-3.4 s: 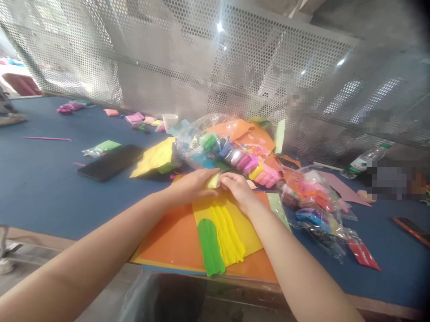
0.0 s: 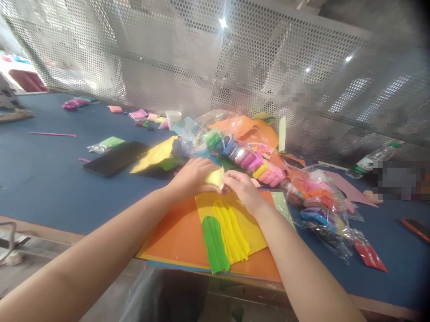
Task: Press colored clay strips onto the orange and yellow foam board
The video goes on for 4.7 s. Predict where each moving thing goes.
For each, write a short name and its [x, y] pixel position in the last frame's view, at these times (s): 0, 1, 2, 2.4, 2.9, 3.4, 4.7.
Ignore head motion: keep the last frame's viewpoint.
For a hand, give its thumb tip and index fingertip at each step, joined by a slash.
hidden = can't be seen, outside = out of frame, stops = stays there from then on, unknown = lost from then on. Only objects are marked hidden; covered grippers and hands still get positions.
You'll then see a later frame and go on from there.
plastic packet of pale yellow clay: [215, 179] [221, 176] [223, 178] [221, 177] [220, 170] stops
left hand: [224, 194]/[220, 173] [222, 172]/[219, 176] [223, 171]/[220, 178] [222, 169]/[220, 177] [220, 173]/[219, 178] [219, 178]/[219, 183] [221, 177]/[211, 187]
right hand: [223, 178]/[226, 188] [222, 172]/[221, 170] [222, 173]/[221, 172] [223, 171]/[222, 170] [213, 181]/[224, 186] [215, 185]/[220, 190] [219, 183]/[226, 192]

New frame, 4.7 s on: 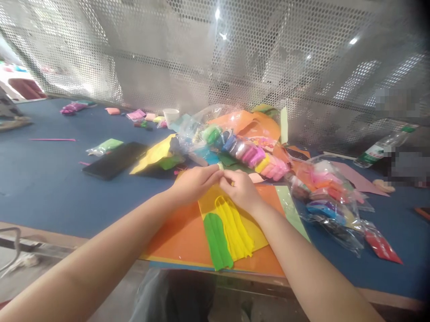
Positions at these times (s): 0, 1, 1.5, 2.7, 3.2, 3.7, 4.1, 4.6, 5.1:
plastic packet of pale yellow clay: [220, 167] [220, 177] [217, 176] [215, 182] [200, 165] [201, 166] [208, 170] stops
small lump of pale yellow clay: hidden hidden hidden [230, 183] [258, 160] [248, 168] [240, 179] [278, 161] hidden
left hand: [221, 174]/[211, 184] [219, 166]/[211, 182] [219, 182]/[212, 177] [211, 178]/[206, 179] [203, 170]/[194, 167] [205, 170]/[197, 166] [210, 174]/[203, 172] [207, 175]/[201, 174] [208, 175]/[203, 175]
right hand: [220, 179]/[227, 189] [224, 173]/[229, 186] [225, 175]/[232, 176] [226, 193]/[222, 189] [260, 145]/[262, 154] [234, 166]/[230, 153] [219, 179]/[219, 174] [287, 146]/[289, 154] [284, 140]/[279, 153]

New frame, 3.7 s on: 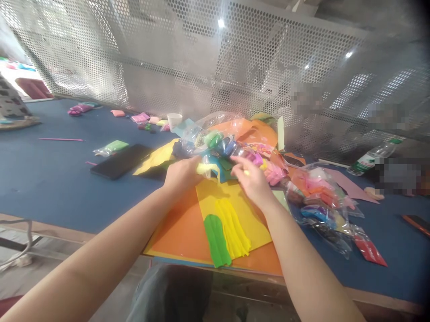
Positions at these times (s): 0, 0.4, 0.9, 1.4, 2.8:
plastic packet of pale yellow clay: [203, 169] [209, 174] [207, 173] [208, 174] [210, 178]
small lump of pale yellow clay: [247, 173] [239, 182] [275, 167] hidden [236, 184]
left hand: [206, 173]/[199, 170] [211, 177]/[204, 175] [208, 178]/[203, 177] [209, 178]/[204, 178] [216, 182]/[210, 180]
right hand: [234, 170]/[231, 158] [220, 182]/[220, 178] [283, 154]/[284, 161] [280, 148]/[275, 160] [218, 181]/[215, 182]

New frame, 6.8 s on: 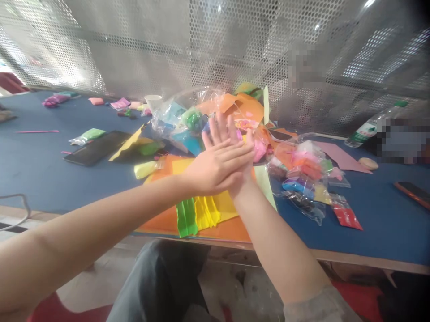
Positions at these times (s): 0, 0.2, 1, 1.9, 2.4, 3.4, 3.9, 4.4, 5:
small lump of pale yellow clay: hidden hidden [210, 132] [214, 183] [215, 178] [217, 162] [219, 162] [214, 160] [214, 165]
left hand: [241, 168]/[259, 152] [226, 150]/[242, 138] [204, 165]/[209, 167] [203, 168]/[209, 169] [204, 161]/[209, 163] [214, 161]/[214, 167] [215, 172]/[225, 161] [215, 162]/[215, 164] [214, 155]/[210, 166]

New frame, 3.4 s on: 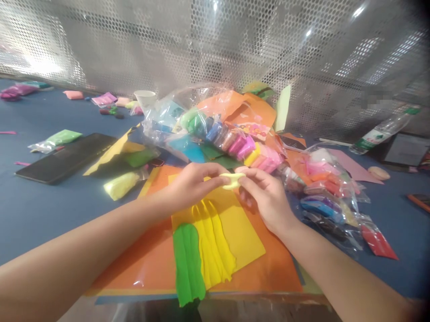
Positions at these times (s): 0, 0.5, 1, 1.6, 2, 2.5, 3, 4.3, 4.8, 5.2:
plastic packet of pale yellow clay: [122, 185] [122, 185] [122, 185] [122, 185] [122, 185] [122, 185] [122, 185] [130, 182] [204, 180] [216, 183]
small lump of pale yellow clay: [232, 180] [234, 179] [228, 177] [227, 183] [231, 173] [232, 180] [226, 177] [247, 173] [243, 188] [240, 183]
left hand: [229, 179]/[228, 185] [230, 194]/[241, 177] [230, 180]/[228, 181] [229, 172]/[222, 184] [218, 160]/[224, 177] [234, 189]/[235, 184] [234, 183]/[234, 180] [142, 190]/[140, 161] [212, 185]/[202, 181] [228, 188]/[214, 180]
right hand: [239, 178]/[237, 179] [236, 178]/[238, 168] [229, 186]/[231, 182] [230, 185]/[230, 184] [240, 177]/[239, 168] [238, 181]/[236, 180] [242, 186]/[234, 177] [249, 176]/[249, 171] [242, 182]/[233, 180] [230, 186]/[235, 180]

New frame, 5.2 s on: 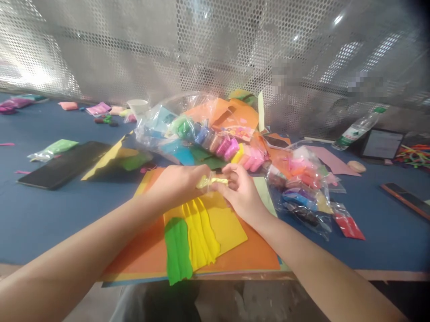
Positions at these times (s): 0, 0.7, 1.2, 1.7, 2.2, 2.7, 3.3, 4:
plastic packet of pale yellow clay: [204, 182] [209, 190] [205, 195] [198, 187] [203, 196] [202, 199] [205, 209] [184, 210]
left hand: [214, 186]/[202, 180] [208, 191]/[202, 185] [210, 199]/[202, 193] [207, 192]/[196, 191] [204, 194]/[199, 193] [212, 202]/[201, 200] [208, 204]/[203, 204] [202, 198]/[192, 228]
right hand: [212, 183]/[218, 178] [220, 190]/[216, 189] [221, 210]/[202, 201] [216, 202]/[208, 192] [209, 209]/[201, 196] [213, 203]/[210, 195] [211, 220]/[197, 211] [208, 196]/[205, 188]

